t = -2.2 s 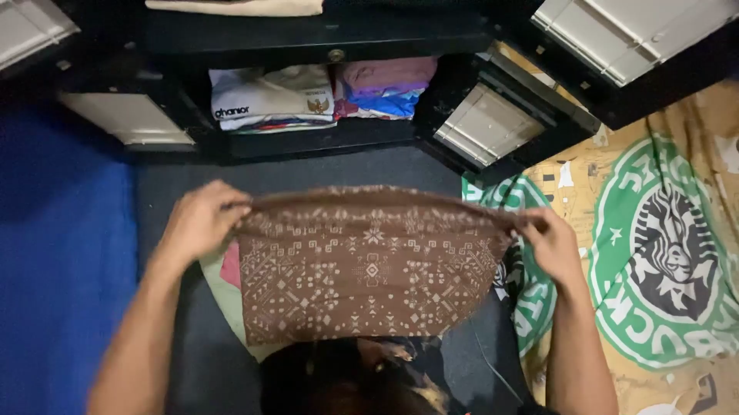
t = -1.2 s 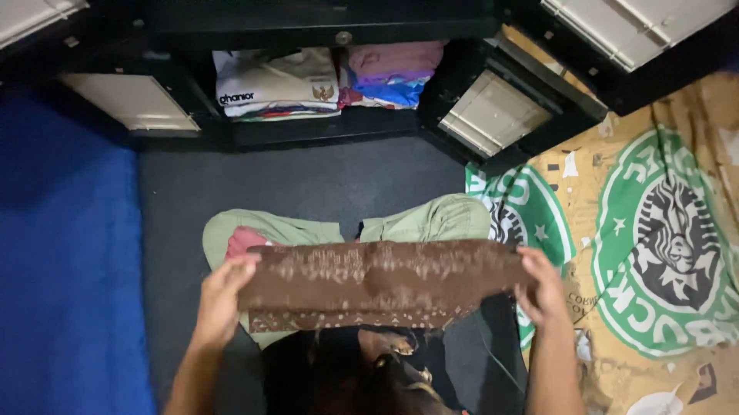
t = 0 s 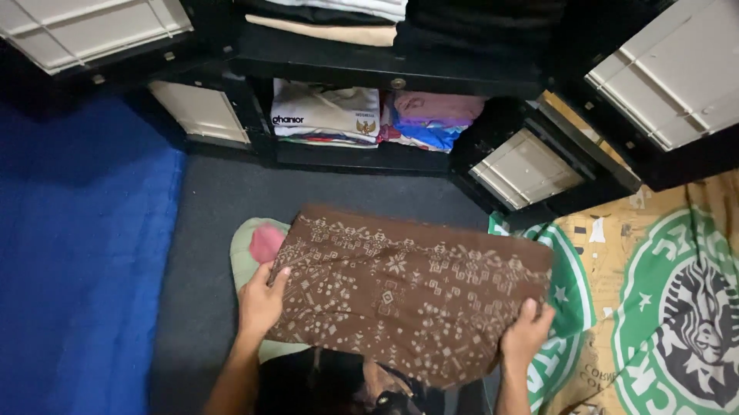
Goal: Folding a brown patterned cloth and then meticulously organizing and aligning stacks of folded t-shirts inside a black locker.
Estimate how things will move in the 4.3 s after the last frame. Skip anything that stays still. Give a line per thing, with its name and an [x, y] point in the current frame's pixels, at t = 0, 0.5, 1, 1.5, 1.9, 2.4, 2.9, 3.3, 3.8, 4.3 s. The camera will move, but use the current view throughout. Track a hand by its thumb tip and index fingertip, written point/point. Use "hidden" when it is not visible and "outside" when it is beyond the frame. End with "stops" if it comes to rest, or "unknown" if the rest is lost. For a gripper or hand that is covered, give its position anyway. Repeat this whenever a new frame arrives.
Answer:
brown patterned cloth: [398, 294] [379, 295] [365, 289] [363, 269] [363, 269] [351, 278] [353, 272] [350, 270] stops
left hand: [286, 270]/[282, 267] [267, 282]/[273, 271] [280, 253]/[277, 238] [257, 267]/[252, 254] [250, 283]/[257, 287] [235, 281]/[248, 279] [249, 212]/[250, 217] [246, 234]/[247, 242] [253, 265]/[250, 255] [277, 260]/[266, 235]
right hand: [533, 304]/[536, 304] [489, 293]/[496, 293] [477, 242]/[480, 243] [476, 267]/[483, 266] [476, 284]/[487, 286] [473, 281]/[461, 283] [460, 219]/[466, 214] [451, 231]/[470, 212] [312, 249]/[322, 218] [315, 205]/[320, 187]

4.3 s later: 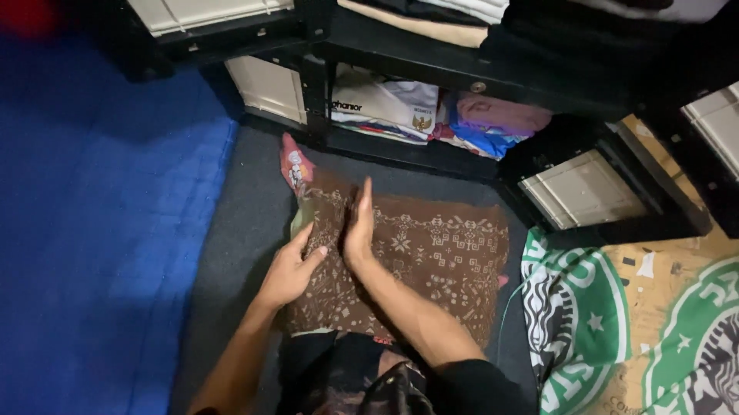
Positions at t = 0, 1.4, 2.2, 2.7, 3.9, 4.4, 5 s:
brown patterned cloth: [395, 263] [405, 272] [401, 262] [385, 271] [393, 266] [403, 276] [416, 264]
left hand: [326, 247]/[316, 220] [365, 298]/[340, 267] [328, 290]/[315, 270] [309, 302]/[294, 279] [462, 293]/[470, 259] [478, 229]/[496, 233] [467, 201]/[490, 198]
right hand: [366, 197]/[370, 178] [354, 187]/[369, 192] [345, 166]/[355, 161] [324, 180]/[332, 170] [471, 306]/[489, 303] [476, 307]/[488, 311] [492, 308]/[505, 298]

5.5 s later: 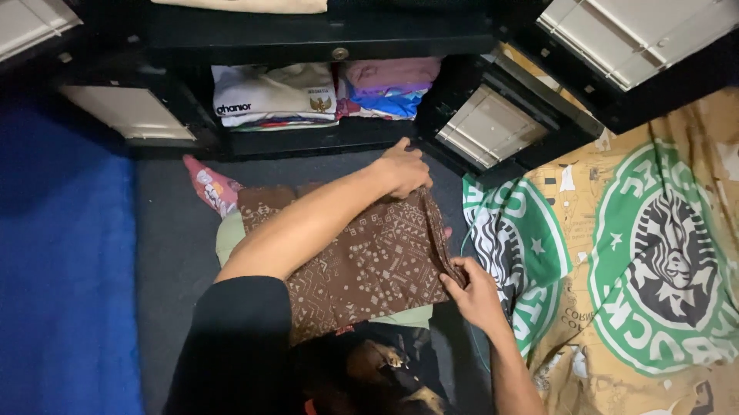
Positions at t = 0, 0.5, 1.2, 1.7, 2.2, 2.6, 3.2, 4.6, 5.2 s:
brown patterned cloth: [356, 256] [351, 254] [331, 258] [322, 254] [319, 256] [319, 254] [327, 255] [319, 256] [294, 265]
left hand: [401, 189]/[424, 188] [387, 170]/[409, 161] [332, 204]/[338, 195] [396, 286]/[376, 254] [363, 259]/[360, 256] [356, 272]/[340, 261] [332, 202]/[315, 200] [397, 285]/[373, 261] [340, 318]/[333, 288]
right hand: [441, 278]/[449, 265] [441, 283]/[450, 272] [356, 325]/[361, 302] [395, 178]/[389, 165] [362, 165]/[358, 157] [322, 164]/[320, 155] [344, 175]/[346, 168] [339, 180]/[339, 165] [298, 181]/[291, 180]

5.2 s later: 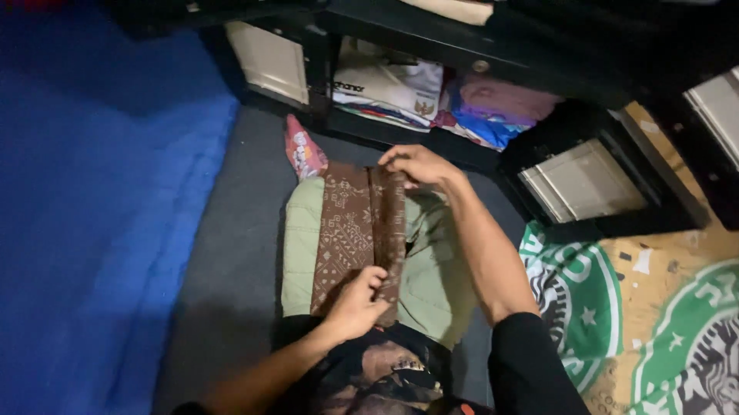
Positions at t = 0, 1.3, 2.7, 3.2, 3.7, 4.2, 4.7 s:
brown patterned cloth: [360, 242] [345, 247] [442, 239] [450, 240] [454, 243] [449, 244] [445, 245]
left hand: [386, 306]/[386, 277] [335, 307]/[311, 291] [408, 214]/[397, 181] [406, 249]/[402, 215] [420, 251]/[420, 245] [392, 238]/[379, 229] [410, 210]/[387, 192]
right hand: [391, 168]/[383, 166] [318, 178]/[335, 160] [435, 224]/[444, 198] [440, 229]/[454, 210] [448, 233]/[458, 213] [427, 222]/[440, 208] [416, 218]/[426, 207]

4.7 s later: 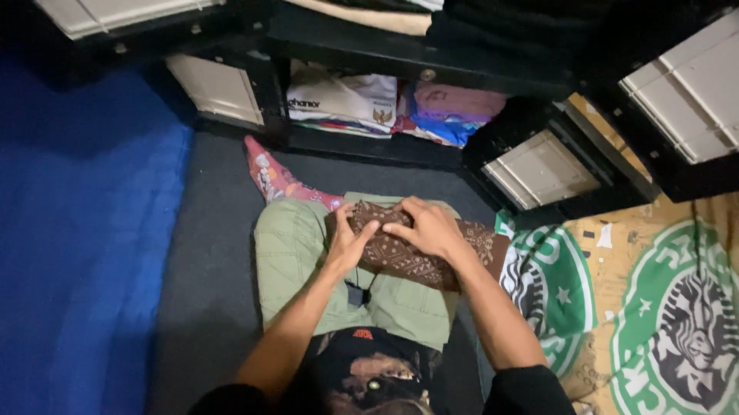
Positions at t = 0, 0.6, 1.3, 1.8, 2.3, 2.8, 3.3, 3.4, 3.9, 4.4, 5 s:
brown patterned cloth: [416, 249] [394, 250] [315, 260] [307, 265] [310, 265] [314, 263] [313, 261] [313, 260] [298, 257] [407, 235] [395, 231]
left hand: [377, 220]/[352, 204] [327, 211]/[314, 211] [253, 257]/[242, 263] [261, 315]/[253, 261] [250, 287]/[250, 291] [243, 261]/[242, 266] [257, 232]/[237, 232] [268, 227]/[245, 230] [224, 229]/[221, 225] [349, 189]/[348, 190] [347, 188]/[346, 188]
right hand: [384, 227]/[393, 214] [453, 240]/[467, 219] [328, 242]/[334, 226] [335, 307]/[345, 294] [337, 275]/[349, 262] [335, 244]/[344, 238] [334, 235]/[353, 225] [329, 234]/[344, 224] [360, 236]/[373, 231] [468, 209]/[471, 207] [454, 223]/[467, 204]

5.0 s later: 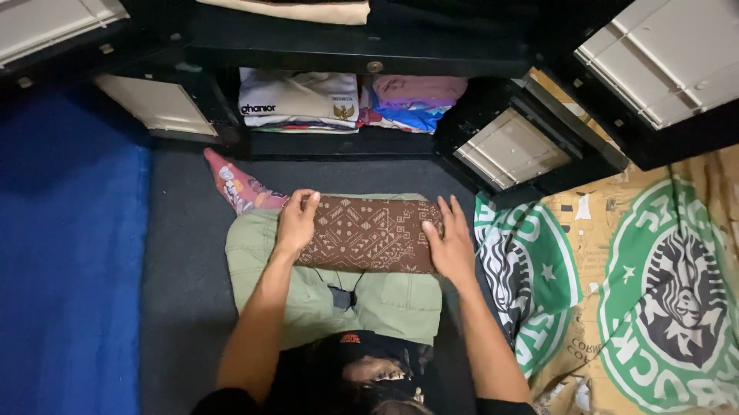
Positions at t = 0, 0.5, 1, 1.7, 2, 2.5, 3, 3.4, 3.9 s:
brown patterned cloth: [369, 234] [380, 240] [395, 243] [427, 243] [416, 242] [375, 239] [345, 222] [402, 220] [399, 233]
left hand: [316, 196]/[316, 196] [323, 218]/[301, 217] [334, 211]/[316, 215] [368, 207]/[353, 208] [359, 206]/[343, 209] [287, 221]/[282, 214] [268, 221]/[253, 203] [325, 239]/[317, 241] [323, 257]/[322, 247]
right hand: [427, 220]/[439, 198] [445, 213]/[461, 220] [465, 222]/[470, 229] [501, 226]/[501, 234] [483, 223]/[484, 229] [468, 220]/[467, 217] [427, 222]/[432, 200] [480, 240]/[487, 238] [478, 250]/[480, 249]

